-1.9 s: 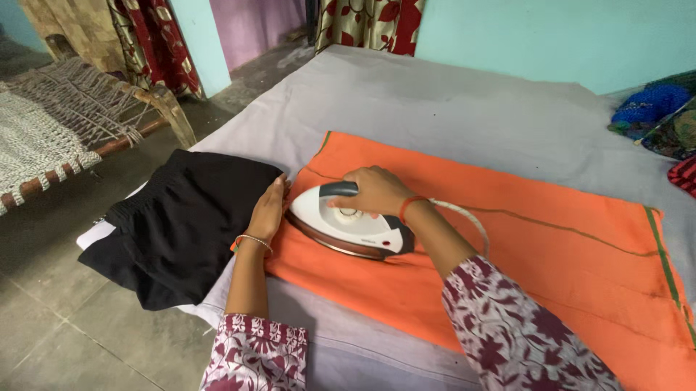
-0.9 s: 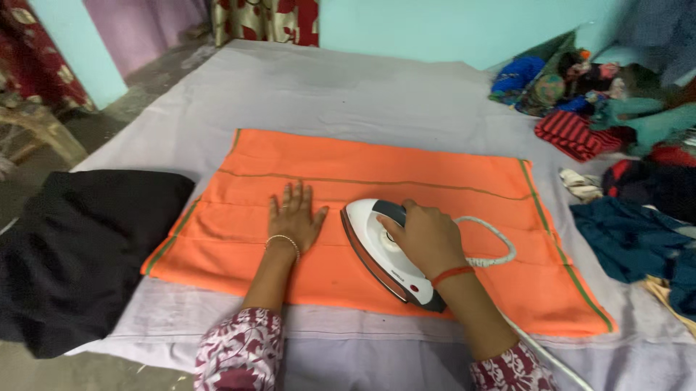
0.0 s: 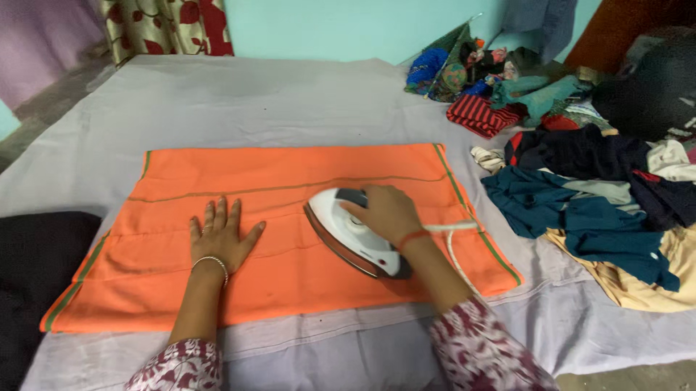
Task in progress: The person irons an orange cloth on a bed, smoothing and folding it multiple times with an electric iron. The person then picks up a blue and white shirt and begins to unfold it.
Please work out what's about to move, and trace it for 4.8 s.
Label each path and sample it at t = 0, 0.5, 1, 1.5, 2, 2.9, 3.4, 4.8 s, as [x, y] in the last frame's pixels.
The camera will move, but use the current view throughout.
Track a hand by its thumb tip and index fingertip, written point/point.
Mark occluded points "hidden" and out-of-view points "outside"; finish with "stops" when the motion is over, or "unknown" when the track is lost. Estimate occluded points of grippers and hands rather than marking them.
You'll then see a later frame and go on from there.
white electric iron: [357, 232] [433, 210] [537, 258] [561, 186] [581, 204] [583, 232] stops
orange cloth with green stripes: [291, 226] [291, 226] [291, 226] [291, 226] [291, 226] [291, 226] [309, 215] [306, 266]
left hand: [261, 226]/[233, 197] [262, 227]/[235, 199] [263, 228]/[236, 199] [261, 229]/[236, 200] [262, 227]/[236, 199] [257, 227]/[232, 200] [214, 171]/[212, 156] [61, 317]/[61, 307]
right hand: [343, 206]/[365, 200] [431, 178]/[455, 182] [534, 222]/[566, 234] [578, 191]/[586, 194] [569, 235]/[579, 229] [660, 252]/[680, 257] [425, 155]/[415, 139] [517, 285]/[511, 266]

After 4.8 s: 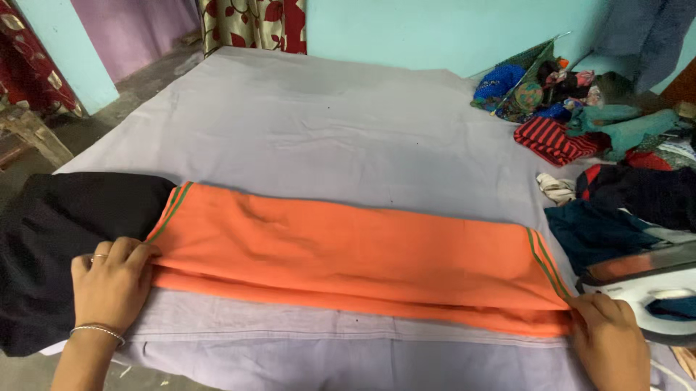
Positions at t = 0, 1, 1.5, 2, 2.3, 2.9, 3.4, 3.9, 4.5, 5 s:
white electric iron: [647, 288] [647, 288] [647, 288] [647, 288] [647, 288] [647, 288] [571, 228] [390, 238] [298, 228] [244, 218]
orange cloth with green stripes: [359, 258] [348, 250] [348, 250] [368, 255] [367, 217] [353, 226] stops
left hand: [150, 263]/[151, 255] [344, 238]/[345, 201] [187, 212]/[180, 192] [216, 191]/[217, 184] [221, 169]/[219, 155] [266, 220]/[257, 193] [259, 222]/[241, 196] [235, 222]/[217, 200] [180, 222]/[157, 200] [152, 228]/[149, 200]
right hand: [575, 320]/[572, 299] [382, 243]/[392, 217] [525, 255]/[533, 230] [538, 234]/[534, 224] [535, 183]/[534, 168] outside [586, 222]/[598, 222] [372, 228]/[389, 220] [274, 219]/[300, 208] [215, 205]/[238, 188]

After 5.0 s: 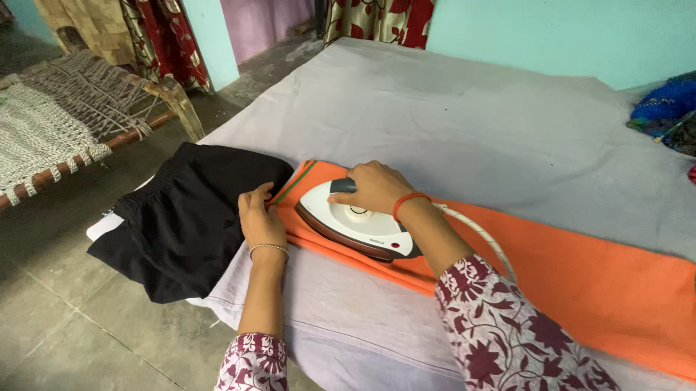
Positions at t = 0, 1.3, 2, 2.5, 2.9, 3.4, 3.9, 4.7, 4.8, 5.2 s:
white electric iron: [357, 220] [535, 272] [634, 323] [586, 285] [688, 324] outside outside outside outside outside
left hand: [269, 212]/[271, 186] [350, 202]/[331, 181] [465, 236]/[449, 205] [456, 228]/[443, 199] [457, 227]/[444, 200] [459, 228]/[446, 200] [457, 230]/[444, 201] stops
right hand: [332, 202]/[353, 188] [516, 225]/[548, 233] [614, 282]/[635, 280] [566, 248]/[589, 246] [686, 275]/outside outside outside outside outside outside

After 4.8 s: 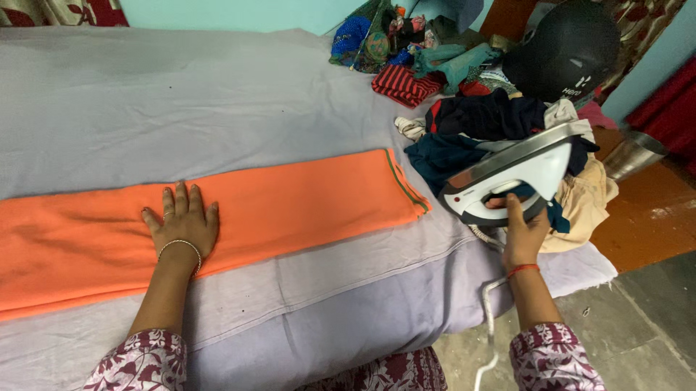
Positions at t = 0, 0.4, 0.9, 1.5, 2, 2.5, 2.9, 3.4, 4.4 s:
white electric iron: [514, 179] [497, 178] [494, 179] [497, 185] stops
orange cloth with green stripes: [201, 226] [201, 226] [201, 226] [201, 226] [201, 226] [197, 222] [198, 226] [198, 226] [200, 242]
left hand: [213, 205]/[191, 184] [213, 206]/[192, 186] [212, 207]/[191, 187] [213, 205]/[192, 186] [212, 204]/[191, 184] [211, 205]/[190, 185] [211, 204]/[190, 183] [207, 228]/[199, 214] [213, 267]/[220, 256]
right hand: [511, 196]/[512, 198] [493, 198]/[500, 202] [490, 203]/[524, 191] [424, 202]/[422, 186] [398, 211]/[400, 209] [409, 195]/[418, 197] [430, 206]/[430, 201] [311, 255]/[311, 237] [264, 266]/[261, 244]

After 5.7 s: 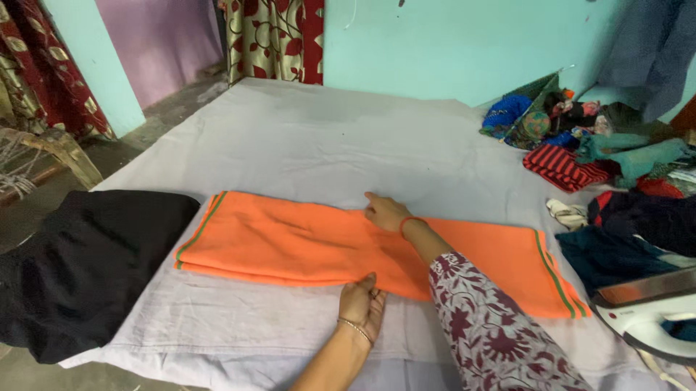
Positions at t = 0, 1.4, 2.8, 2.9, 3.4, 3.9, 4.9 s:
orange cloth with green stripes: [375, 250] [426, 233] [381, 233] [383, 248] [380, 270] [373, 261] [373, 260]
left hand: [372, 275]/[373, 269] [344, 67]/[312, 27] [326, 278]/[331, 255] [329, 314]/[337, 293] [310, 328]/[324, 315] [339, 197]/[332, 200] [363, 248]/[365, 217]
right hand: [366, 213]/[367, 196] [517, 77]/[551, 39] [451, 300]/[445, 290] [452, 325]/[443, 315] [468, 344]/[450, 326] [414, 199]/[417, 192] [367, 254]/[367, 230]

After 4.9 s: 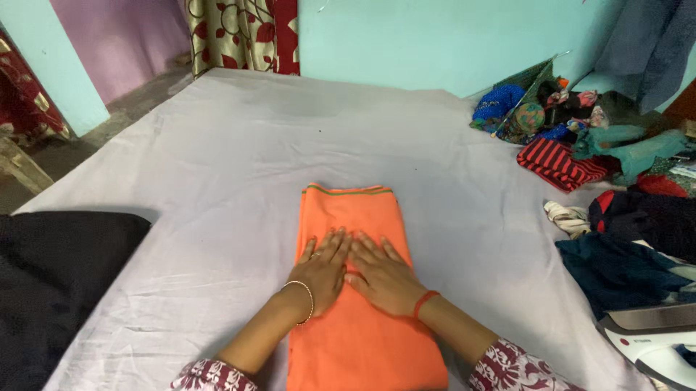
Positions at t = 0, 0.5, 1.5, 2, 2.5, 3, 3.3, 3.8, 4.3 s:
orange cloth with green stripes: [357, 288] [357, 288] [364, 294] [392, 262] [405, 267] [402, 299] [405, 290] [407, 297] [401, 287]
left hand: [344, 272]/[346, 233] [345, 252]/[322, 212] [320, 257]/[316, 251] [326, 224]/[320, 189] [346, 332]/[352, 305] [352, 298]/[325, 270] [353, 257]/[348, 248] [374, 267]/[376, 243] [382, 292]/[364, 254]
right hand: [348, 280]/[349, 248] [345, 242]/[339, 215] [413, 253]/[414, 257] [486, 245]/[483, 205] [486, 309]/[485, 291] [472, 289]/[468, 265] [452, 253]/[453, 252] [437, 260]/[440, 237] [458, 283]/[465, 247]

